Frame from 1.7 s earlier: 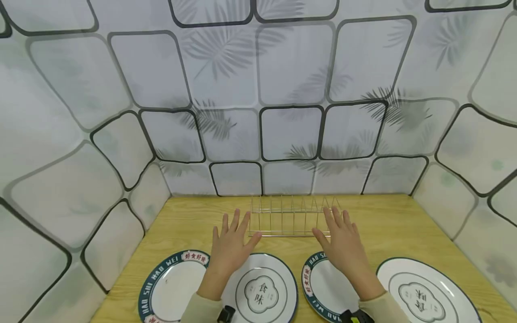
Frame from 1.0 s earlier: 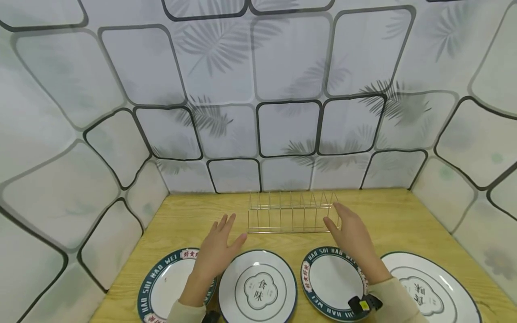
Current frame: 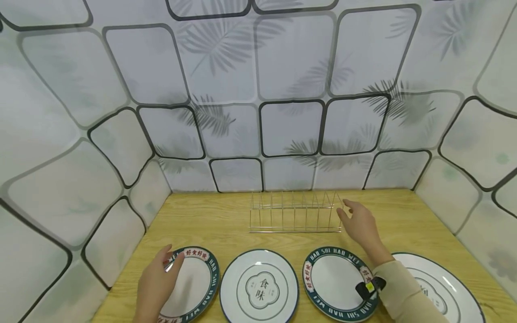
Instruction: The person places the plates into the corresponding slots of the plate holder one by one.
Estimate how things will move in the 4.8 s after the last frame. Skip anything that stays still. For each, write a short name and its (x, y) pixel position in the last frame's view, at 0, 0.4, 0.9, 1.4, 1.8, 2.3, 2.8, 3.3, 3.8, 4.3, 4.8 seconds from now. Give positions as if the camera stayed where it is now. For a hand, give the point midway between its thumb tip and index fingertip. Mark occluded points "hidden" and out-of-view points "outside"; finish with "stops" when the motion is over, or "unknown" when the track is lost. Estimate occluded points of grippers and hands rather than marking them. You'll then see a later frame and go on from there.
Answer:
white plate with teal lettered rim: (180, 285) (180, 285) (180, 285) (181, 285) (181, 285) (181, 285) (182, 284) (184, 282) (182, 271) (190, 247) (207, 225)
left hand: (176, 247) (157, 258) (145, 269) (148, 284) (148, 288) (149, 287) (151, 286) (153, 279) (151, 266) (160, 241) (179, 216)

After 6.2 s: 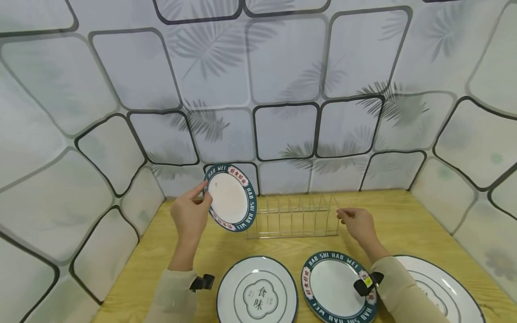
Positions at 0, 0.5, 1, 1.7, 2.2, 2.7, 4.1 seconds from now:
white plate with teal lettered rim: (229, 198) (234, 198) (242, 196) (248, 195) (252, 194) (254, 203) (252, 204)
left hand: (207, 187) (217, 184) (230, 181) (242, 181) (248, 184) (252, 192) (234, 242)

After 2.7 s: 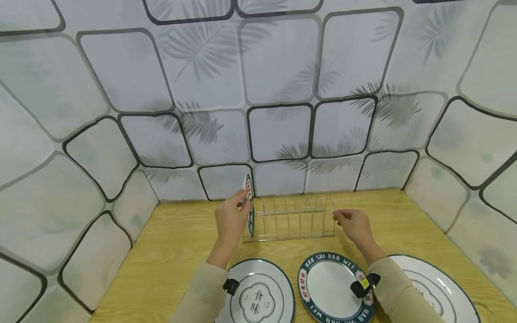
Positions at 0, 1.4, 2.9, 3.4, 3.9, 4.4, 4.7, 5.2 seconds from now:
white plate with Chinese characters: (255, 299) (255, 299) (254, 300) (253, 299) (251, 294) (250, 287) (248, 284) (246, 279)
left hand: (247, 194) (229, 245) (230, 288) (227, 286) (225, 279) (223, 272) (222, 268) (220, 259)

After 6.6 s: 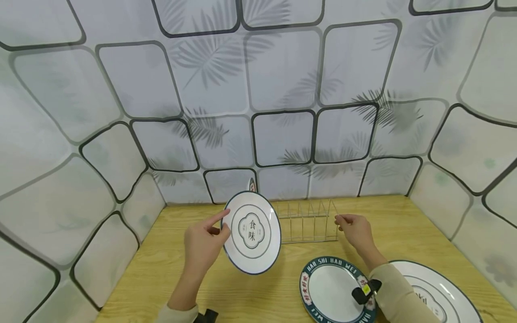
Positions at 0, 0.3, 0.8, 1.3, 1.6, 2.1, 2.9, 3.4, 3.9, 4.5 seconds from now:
white plate with Chinese characters: (251, 232) (252, 222) (254, 212) (258, 210) (260, 209) (263, 207) (267, 204) (270, 213) (272, 210) (271, 209)
left hand: (227, 218) (230, 209) (235, 199) (243, 196) (247, 195) (251, 192) (260, 187) (267, 193) (272, 194) (269, 201)

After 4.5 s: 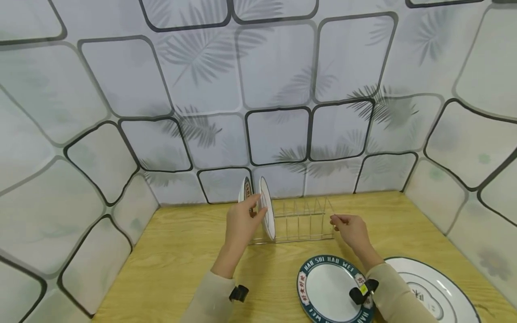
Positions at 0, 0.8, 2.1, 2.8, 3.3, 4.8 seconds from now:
white plate with teal lettered rim: (334, 293) (334, 293) (334, 293) (335, 290) (331, 288) (302, 257)
left hand: (264, 201) (273, 231) (304, 273) (309, 283) (305, 276) (281, 238)

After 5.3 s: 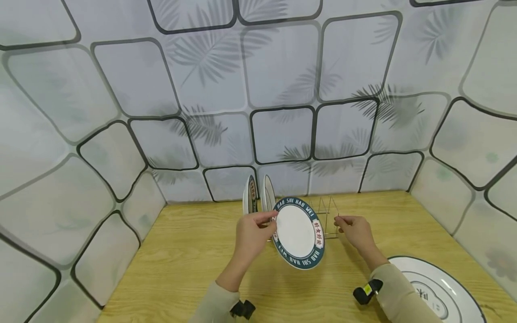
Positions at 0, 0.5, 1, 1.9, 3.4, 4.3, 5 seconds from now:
white plate with teal lettered rim: (297, 233) (285, 215) (277, 205) (278, 206) (283, 215) (283, 210) (282, 209)
left hand: (276, 217) (266, 204) (263, 195) (269, 192) (281, 201) (284, 206) (281, 208)

